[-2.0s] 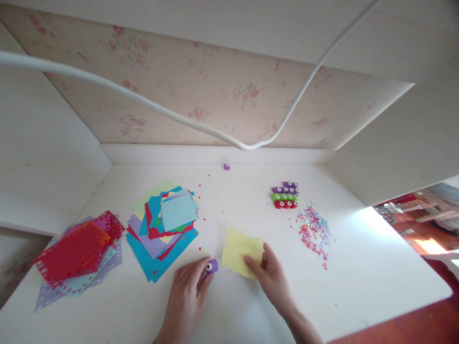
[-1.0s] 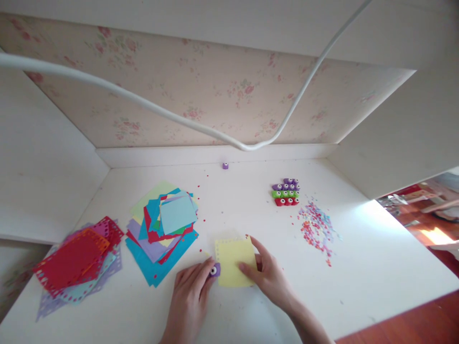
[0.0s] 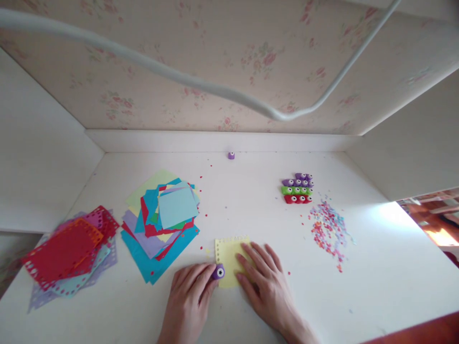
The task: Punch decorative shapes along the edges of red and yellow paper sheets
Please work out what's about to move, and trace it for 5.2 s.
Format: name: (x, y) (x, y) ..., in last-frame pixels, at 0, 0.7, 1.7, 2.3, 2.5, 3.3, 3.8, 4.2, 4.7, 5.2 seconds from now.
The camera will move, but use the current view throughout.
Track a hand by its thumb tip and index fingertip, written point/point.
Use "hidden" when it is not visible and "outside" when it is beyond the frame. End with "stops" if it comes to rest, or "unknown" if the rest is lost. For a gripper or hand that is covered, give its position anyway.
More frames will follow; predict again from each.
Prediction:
purple craft punch: (219, 272) (218, 271) (198, 271) (224, 275) (274, 202) (294, 171) (295, 176) stops
purple craft punch: (231, 155) (231, 155) (231, 155) (231, 155) (231, 155) (231, 155) (228, 158) (219, 201) (205, 267) (208, 270)
left hand: (214, 281)/(217, 266) (219, 271)/(221, 264) (198, 284)/(200, 262) (214, 288)/(215, 265) (211, 287)/(213, 271) (211, 284)/(217, 274) (208, 281)/(216, 274) (200, 279)/(205, 270) (207, 277)/(205, 257) (206, 278)/(205, 262)
right hand: (244, 275)/(236, 257) (244, 274)/(237, 256) (248, 274)/(240, 257) (229, 284)/(220, 276) (279, 203)/(276, 200) (293, 166)/(292, 165) (228, 159)/(227, 155) (219, 204)/(219, 192) (227, 267)/(226, 240) (252, 261)/(249, 248)

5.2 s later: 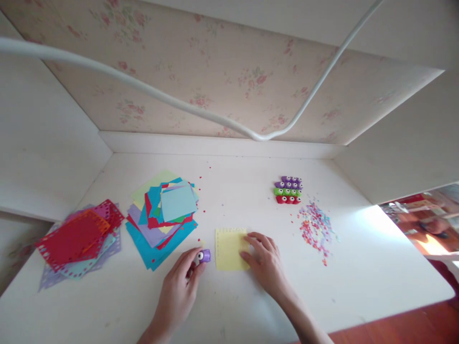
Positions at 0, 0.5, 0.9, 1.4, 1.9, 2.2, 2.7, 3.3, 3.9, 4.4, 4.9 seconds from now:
purple craft punch: (204, 256) (206, 255) (207, 256) (212, 259) stops
left hand: (202, 264)/(202, 250) (204, 263)/(204, 250) (204, 263)/(205, 249) (207, 266)/(211, 252) (208, 270)/(211, 257) (208, 269)/(211, 256) (208, 269)/(210, 256) (207, 269)/(210, 255) (207, 268)/(210, 255) (208, 271)/(208, 253) (212, 255)/(213, 255)
right hand: (244, 252)/(242, 240) (248, 247)/(243, 233) (243, 249)/(237, 238) (240, 249)/(235, 237) (236, 262)/(231, 245) stops

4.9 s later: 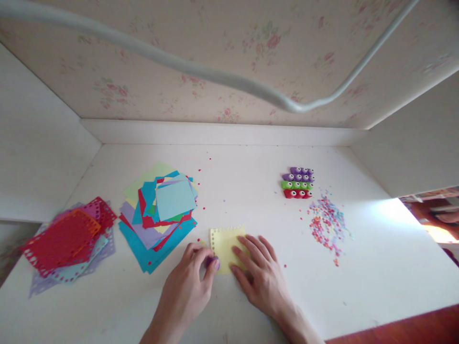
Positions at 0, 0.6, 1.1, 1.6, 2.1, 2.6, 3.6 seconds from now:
purple craft punch: (213, 264) (207, 265) (201, 269) (227, 269) (291, 168) (288, 171) (288, 171)
left hand: (212, 259)/(213, 259) (206, 261)/(205, 267) (202, 275)/(203, 262) (219, 278)/(222, 260) (201, 271)/(206, 260) (201, 270)/(208, 265) (205, 272)/(210, 270)
right hand: (237, 267)/(233, 251) (239, 269)/(235, 253) (229, 281)/(220, 264) (236, 277)/(227, 272) (293, 167)/(293, 167) (286, 192)/(278, 186) (268, 239)/(262, 241)

